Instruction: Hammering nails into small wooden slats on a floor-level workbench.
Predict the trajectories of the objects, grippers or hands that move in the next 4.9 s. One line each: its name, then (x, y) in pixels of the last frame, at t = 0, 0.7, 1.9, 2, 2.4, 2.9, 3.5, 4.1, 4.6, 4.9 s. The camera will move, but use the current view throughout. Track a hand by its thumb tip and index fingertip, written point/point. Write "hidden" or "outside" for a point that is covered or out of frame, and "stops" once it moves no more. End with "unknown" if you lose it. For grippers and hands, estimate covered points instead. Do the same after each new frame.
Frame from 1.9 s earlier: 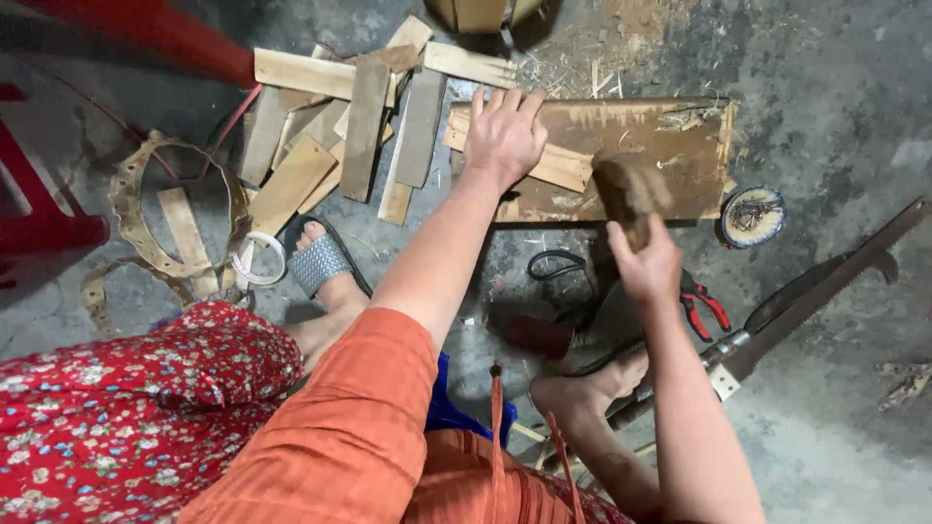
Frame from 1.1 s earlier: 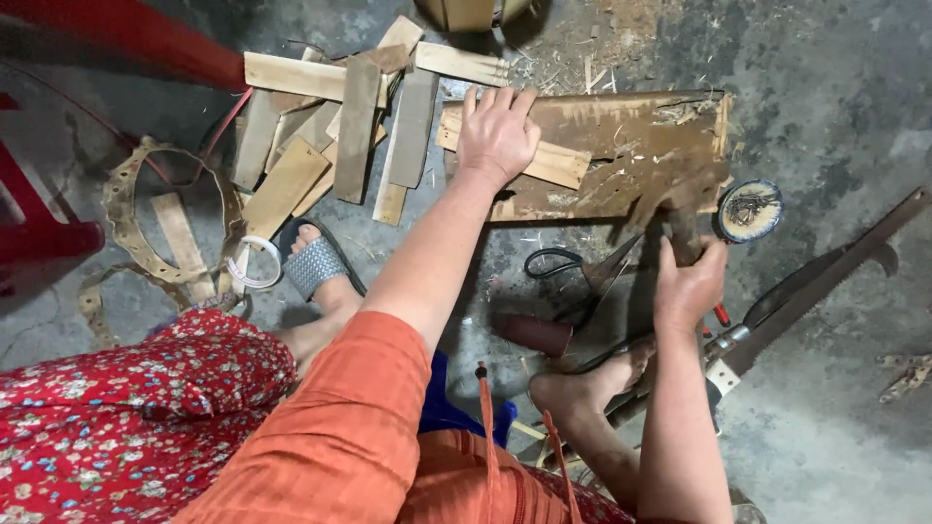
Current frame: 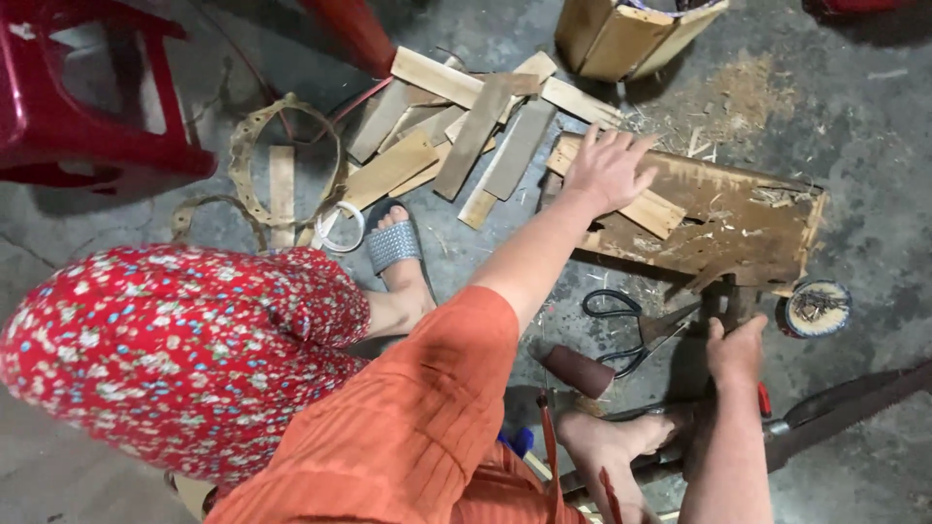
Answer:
grey-brown wooden slat: (473, 137) (481, 125) (539, 78) (561, 85) (595, 143) (601, 158) (461, 120) stops
left hand: (651, 171)/(652, 137) (467, 182)/(451, 143) (567, 150)/(574, 109) (583, 164)/(595, 119) (601, 201)/(618, 170) (599, 200)/(612, 170) (557, 167)/(576, 120) (622, 214)/(619, 174) (642, 182)/(627, 154) (640, 155)/(633, 120)

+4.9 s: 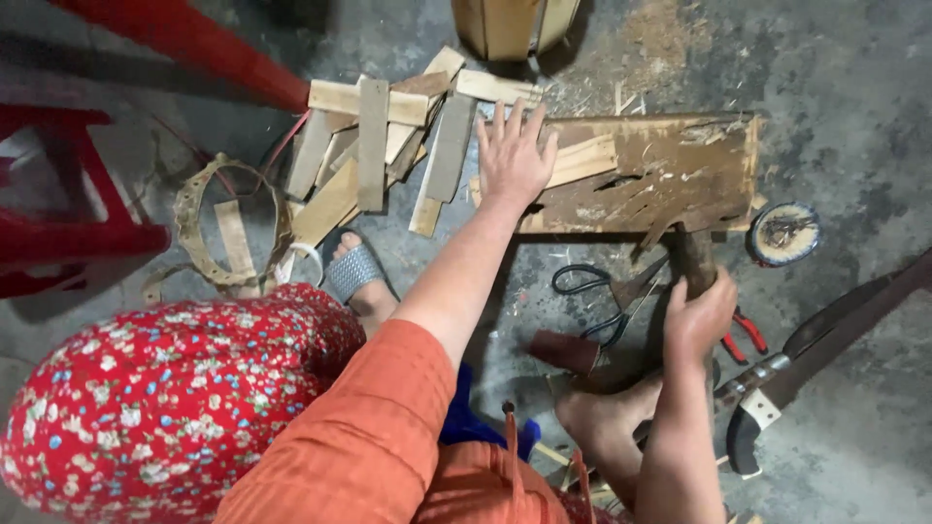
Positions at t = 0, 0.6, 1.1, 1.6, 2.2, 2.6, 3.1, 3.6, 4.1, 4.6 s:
claw hammer with wooden handle: (699, 259) (690, 224) (649, 189) (650, 186) (653, 185) (660, 189) (642, 238) (641, 227) (595, 220) (591, 225)
right hand: (684, 284)/(716, 267) (661, 247)/(678, 238) (639, 205)/(644, 217) (640, 206)/(648, 205) (640, 208)/(658, 195) (649, 209)/(660, 200) (633, 254)/(633, 260) (631, 244)/(629, 254) (587, 241)/(616, 225) (581, 239)/(610, 221)

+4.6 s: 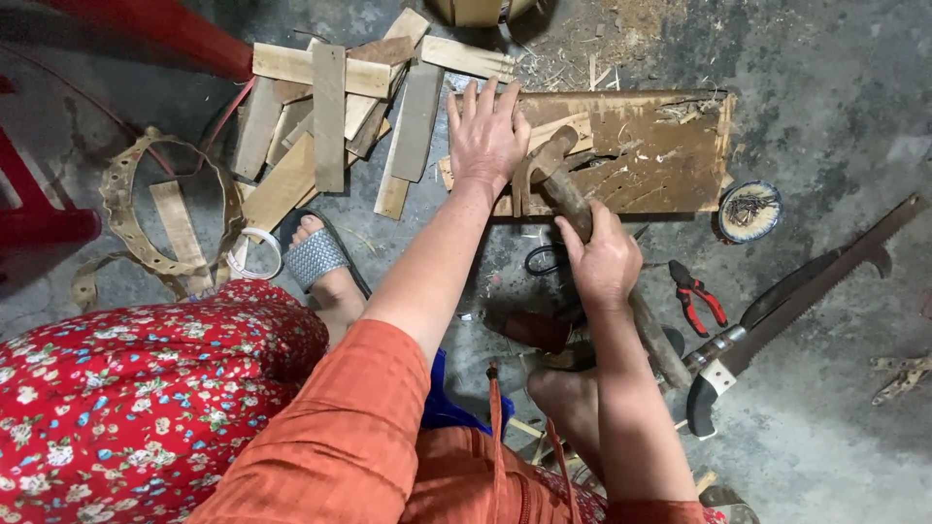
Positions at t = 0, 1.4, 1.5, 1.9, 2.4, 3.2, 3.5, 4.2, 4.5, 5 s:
claw hammer with wooden handle: (574, 207) (618, 199) (621, 201) (647, 229) (665, 237) (668, 275) stops
pale wooden slat with nails: (532, 143) (530, 147) (531, 145) (530, 146) (533, 145) (537, 144) (538, 143) (537, 142) (541, 151) (562, 171)
left hand: (518, 117)/(512, 82) (517, 117)/(508, 82) (518, 117)/(509, 83) (517, 119)/(508, 83) (518, 117)/(510, 84) (522, 116)/(514, 81) (524, 115)/(516, 82) (522, 117)/(516, 78) (525, 129)/(525, 83) (544, 157)/(558, 115)
right hand: (563, 221)/(594, 202) (605, 214)/(601, 221) (610, 218)/(605, 229) (627, 237)/(641, 228) (649, 237)/(682, 235) (598, 141)/(598, 141) (603, 154)/(600, 140) (548, 262)/(546, 261) (584, 338)/(582, 324) (588, 346)/(584, 333)

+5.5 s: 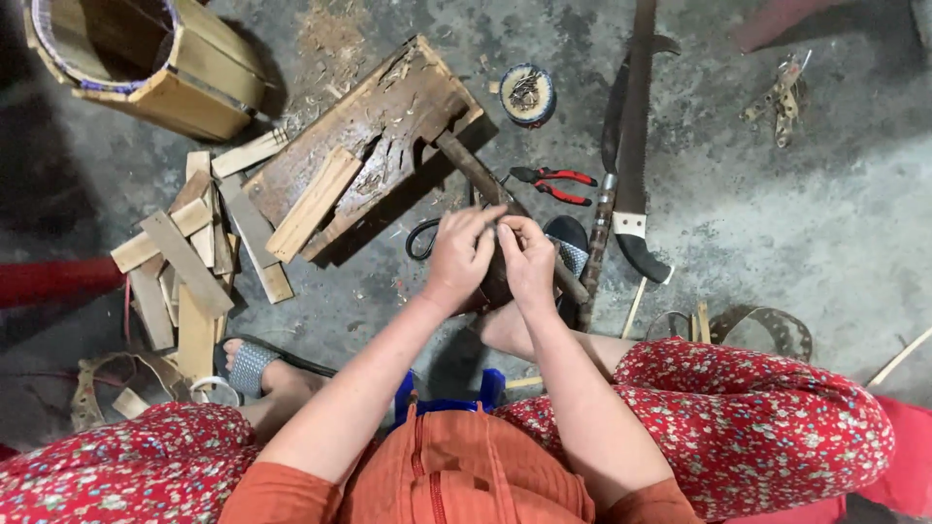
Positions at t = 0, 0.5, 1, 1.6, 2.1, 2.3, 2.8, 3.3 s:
pale wooden slat with nails: (315, 204) (315, 204) (315, 204) (332, 191) (340, 197) (343, 197) (336, 200) (319, 206)
long handsaw with black handle: (636, 131) (636, 131) (636, 131) (636, 131) (636, 131) (659, 125) (625, 129) (551, 144)
left hand: (489, 233)/(506, 210) (491, 243)/(501, 219) (471, 237)/(473, 209) (327, 179)/(298, 156) (333, 186)/(304, 162) (336, 187)/(307, 164) (333, 188)/(293, 160) (313, 184)/(281, 161)
right hand: (502, 231)/(499, 225) (492, 237)/(492, 235) (495, 245)/(493, 243) (574, 152)/(564, 165) (627, 178)/(631, 181) (636, 230)/(672, 229) (514, 323)/(511, 319) (419, 335)/(474, 283)

